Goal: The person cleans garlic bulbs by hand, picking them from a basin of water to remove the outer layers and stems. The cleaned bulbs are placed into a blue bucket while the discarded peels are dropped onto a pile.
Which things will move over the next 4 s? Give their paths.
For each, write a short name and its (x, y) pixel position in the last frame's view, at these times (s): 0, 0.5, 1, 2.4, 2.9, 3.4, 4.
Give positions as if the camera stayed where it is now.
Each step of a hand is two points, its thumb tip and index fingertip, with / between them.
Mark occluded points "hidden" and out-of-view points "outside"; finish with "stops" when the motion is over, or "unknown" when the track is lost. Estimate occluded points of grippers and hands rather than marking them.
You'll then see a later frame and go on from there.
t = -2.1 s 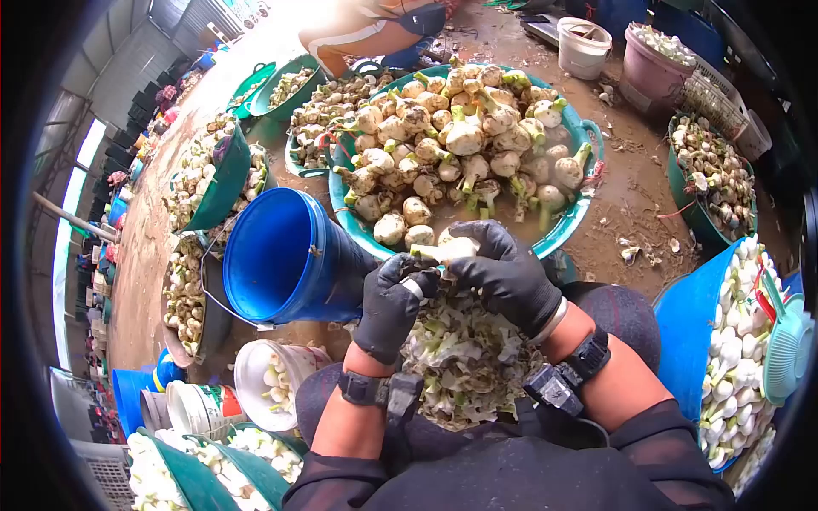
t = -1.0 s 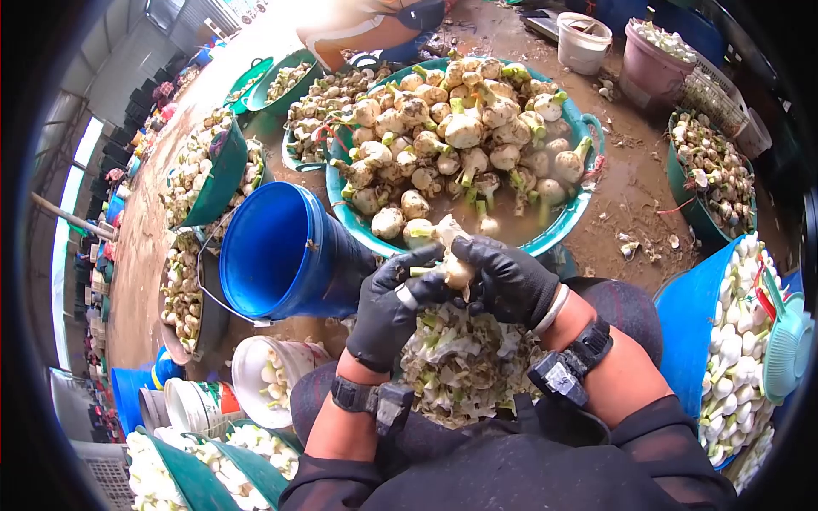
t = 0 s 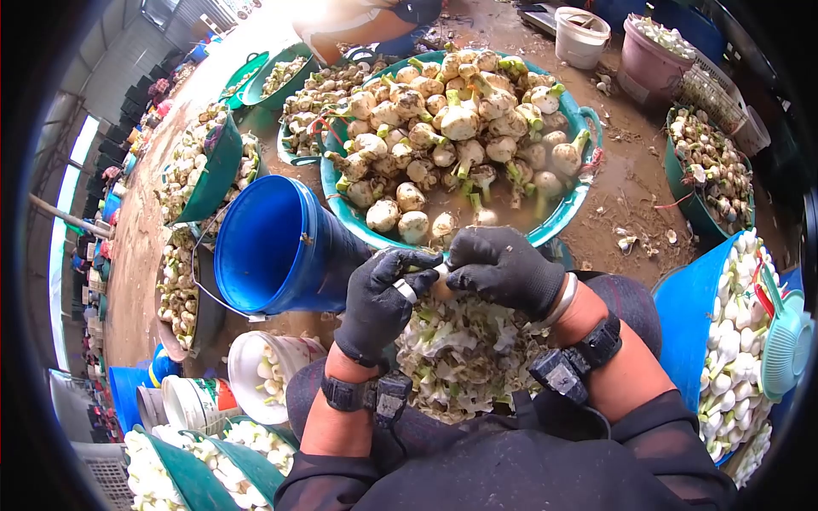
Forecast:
garlic bulb with stem: (442, 280) (428, 258) (436, 264) (407, 265) (259, 303) hidden hidden
garlic bulb with stem: (484, 217) (484, 217) (484, 217) (484, 217) (484, 217) (484, 217) (504, 222)
left hand: (429, 273)/(432, 260) (406, 253)/(407, 242) (417, 254)/(424, 251) (411, 294)/(403, 280) (244, 324)/(234, 309) (457, 235)/(474, 209) (486, 234)/(487, 221)
right hand: (456, 279)/(460, 267) (451, 270)/(462, 266) (455, 279)/(460, 267) (425, 279)/(422, 254) (462, 310)/(455, 300) (536, 175)/(532, 171) (513, 229)/(511, 180)

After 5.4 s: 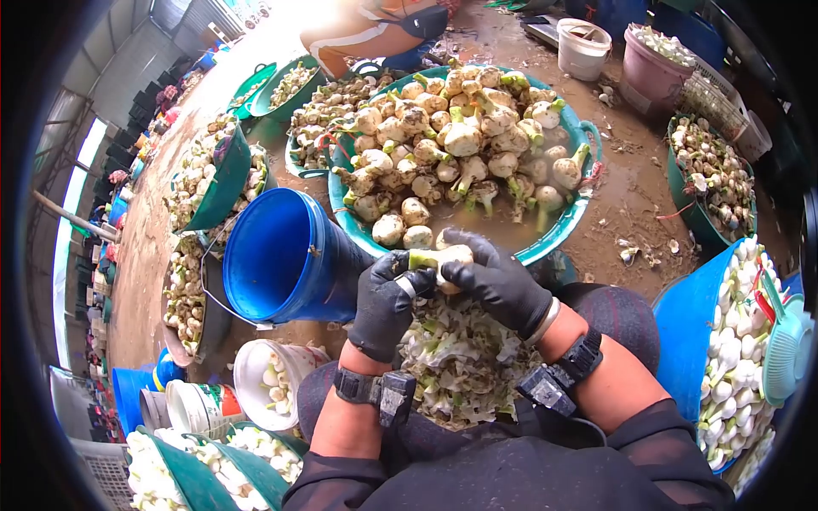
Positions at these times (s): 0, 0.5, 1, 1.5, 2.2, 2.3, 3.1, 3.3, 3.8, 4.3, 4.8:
garlic bulb with stem: (454, 263) (457, 279) (388, 255) (324, 241) hidden hidden hidden hidden hidden hidden hidden
garlic bulb with stem: (389, 230) (389, 230) (389, 230) (389, 230) (390, 213) (410, 231) (447, 266) (447, 265) (450, 284) (453, 298) (447, 267)
left hand: (428, 274)/(432, 261) (422, 283)/(426, 254) (365, 263)/(373, 249) (303, 251)/(303, 240) (403, 231)/(388, 195) (429, 250)/(409, 210) (414, 259)/(424, 253) (411, 260)/(423, 248) (414, 280)/(421, 271) (419, 288)/(426, 269) (408, 279)/(407, 248)
right hand: (452, 265)/(444, 231) (460, 253)/(439, 259) (454, 354)/(452, 336) (463, 256)/(461, 249) (460, 254)/(462, 245) (453, 250)/(431, 248) (440, 283)/(440, 248) (445, 277)/(440, 245) (457, 246)/(435, 273) (450, 254)/(426, 282) (462, 244)/(446, 239)

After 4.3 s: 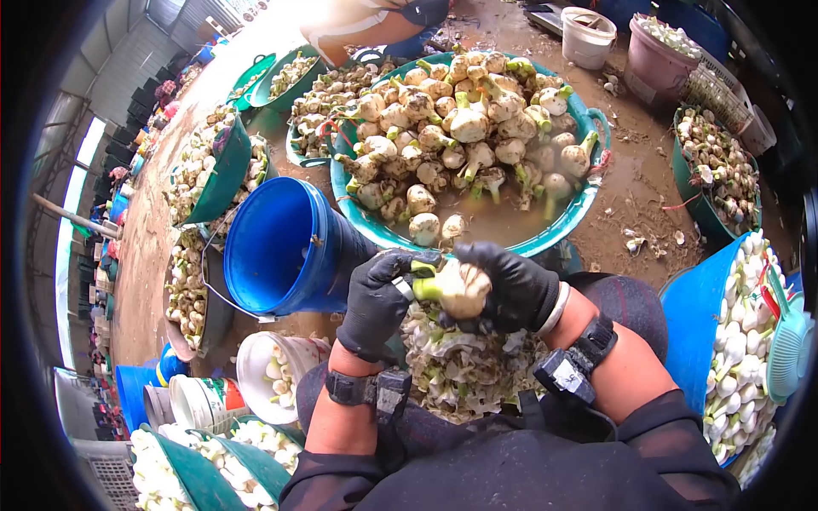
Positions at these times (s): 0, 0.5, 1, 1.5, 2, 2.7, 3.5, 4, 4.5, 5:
garlic bulb with stem: (463, 289) (456, 256) (430, 253) (443, 269) (414, 242) (451, 252) (444, 262) (454, 309) (447, 286) (377, 238)
left hand: (427, 278)/(435, 258) (415, 269)/(414, 237) (398, 252)/(407, 254) (419, 258)/(424, 243) (380, 234)/(390, 240) (411, 250)/(422, 231) (420, 263)/(434, 248) (408, 267)/(416, 239) (415, 272)/(422, 265) (366, 252)/(363, 240)
right hand: (460, 242)/(434, 272) (472, 232)/(454, 226) (449, 329)/(449, 320) (449, 278)/(450, 250) (448, 315)/(448, 306) (445, 273)/(445, 224) (440, 295)/(434, 232) (453, 266)/(431, 283) (457, 247)/(447, 249) (561, 192)/(525, 182)

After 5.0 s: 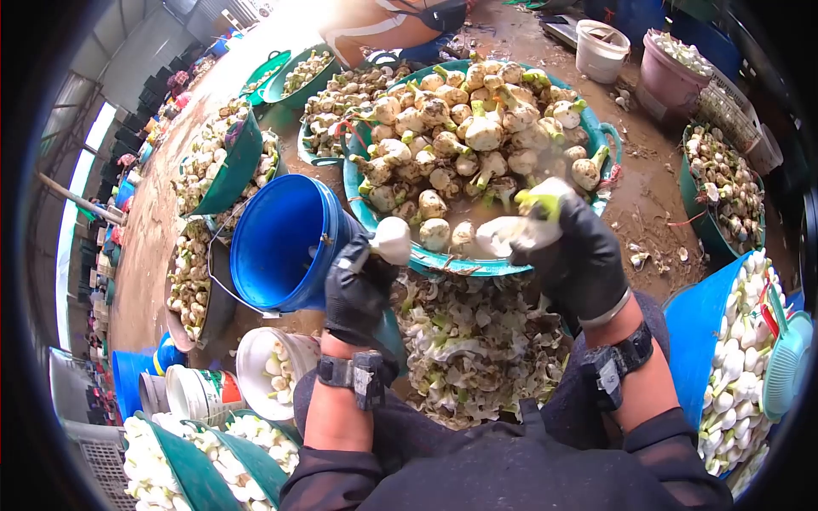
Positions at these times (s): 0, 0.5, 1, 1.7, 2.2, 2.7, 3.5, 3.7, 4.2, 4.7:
garlic bulb with stem: (435, 234) (440, 231) (463, 239) (464, 272) (475, 279) (473, 271) (444, 242) (427, 235) (435, 231) hidden
left hand: (378, 254)/(375, 242) (426, 239)/(429, 213) (461, 256)/(457, 225) (431, 265)/(434, 246) (440, 273)/(445, 247) (435, 262)/(435, 244) (407, 248)/(421, 240) (389, 240)/(410, 227) (401, 247)/(416, 237) (411, 235)/(413, 212)
right hand: (575, 205)/(541, 194) (480, 314)/(479, 297) (467, 258)/(469, 232) (463, 274)/(451, 246) (484, 249)/(453, 268) (490, 245)/(458, 275) (491, 263)/(486, 251) (461, 328)/(465, 321) (509, 247)/(501, 242) (476, 338)/(471, 317)

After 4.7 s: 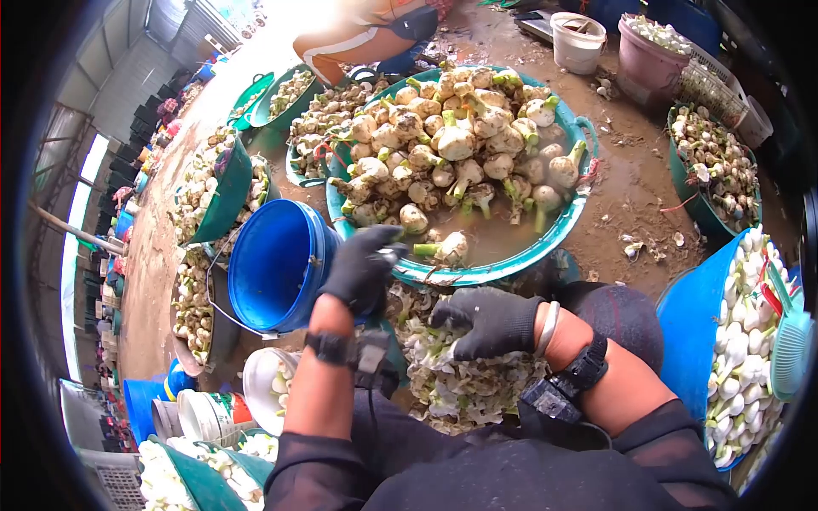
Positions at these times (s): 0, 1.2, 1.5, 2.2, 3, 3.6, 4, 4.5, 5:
garlic bulb with stem: (451, 249) (444, 269) (446, 271) (446, 320) (409, 270) (390, 255) (387, 252) hidden hidden
left hand: (389, 251)/(389, 229) (405, 268)/(400, 243) (404, 266)/(407, 247) (420, 297)/(417, 273) (375, 269)/(389, 270) (353, 266)/(359, 253) (361, 269)/(368, 265) (361, 250)/(352, 228) (424, 246)/(402, 206)
right hand: (455, 347)/(451, 326) (432, 290)/(431, 255) (438, 286)/(434, 258) (441, 290)/(418, 307) (440, 289)/(426, 269) (461, 298)/(430, 245) (499, 228)/(493, 221) (459, 316)/(453, 306) (467, 327)/(458, 323)

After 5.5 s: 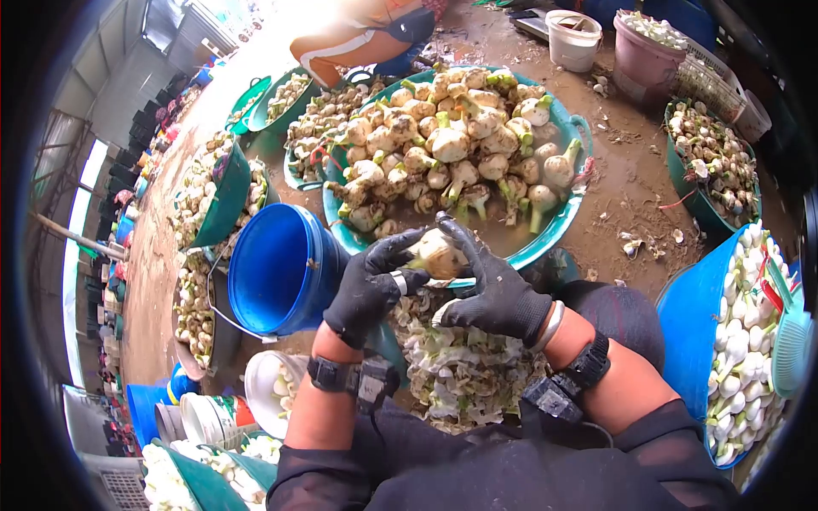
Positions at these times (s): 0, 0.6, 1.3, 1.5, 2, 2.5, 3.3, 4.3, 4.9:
garlic bulb with stem: (441, 254) (420, 260) (437, 269) (442, 264) (441, 272) (440, 287) (403, 270) (420, 254) (416, 277)
left hand: (423, 277)/(422, 236) (404, 278)/(404, 253) (401, 262)/(404, 240) (404, 271)/(408, 249) (409, 280)/(415, 264) (411, 298)/(417, 266) (367, 266)/(370, 256) (406, 269)/(401, 259) (398, 305)/(388, 280)
right hand: (441, 311)/(444, 218) (434, 311)/(446, 231) (430, 303)/(439, 240) (437, 288)/(441, 245) (440, 269)/(433, 257) (437, 288)/(429, 265) (423, 303)/(426, 271) (438, 282)/(448, 269) (500, 208)/(504, 213)

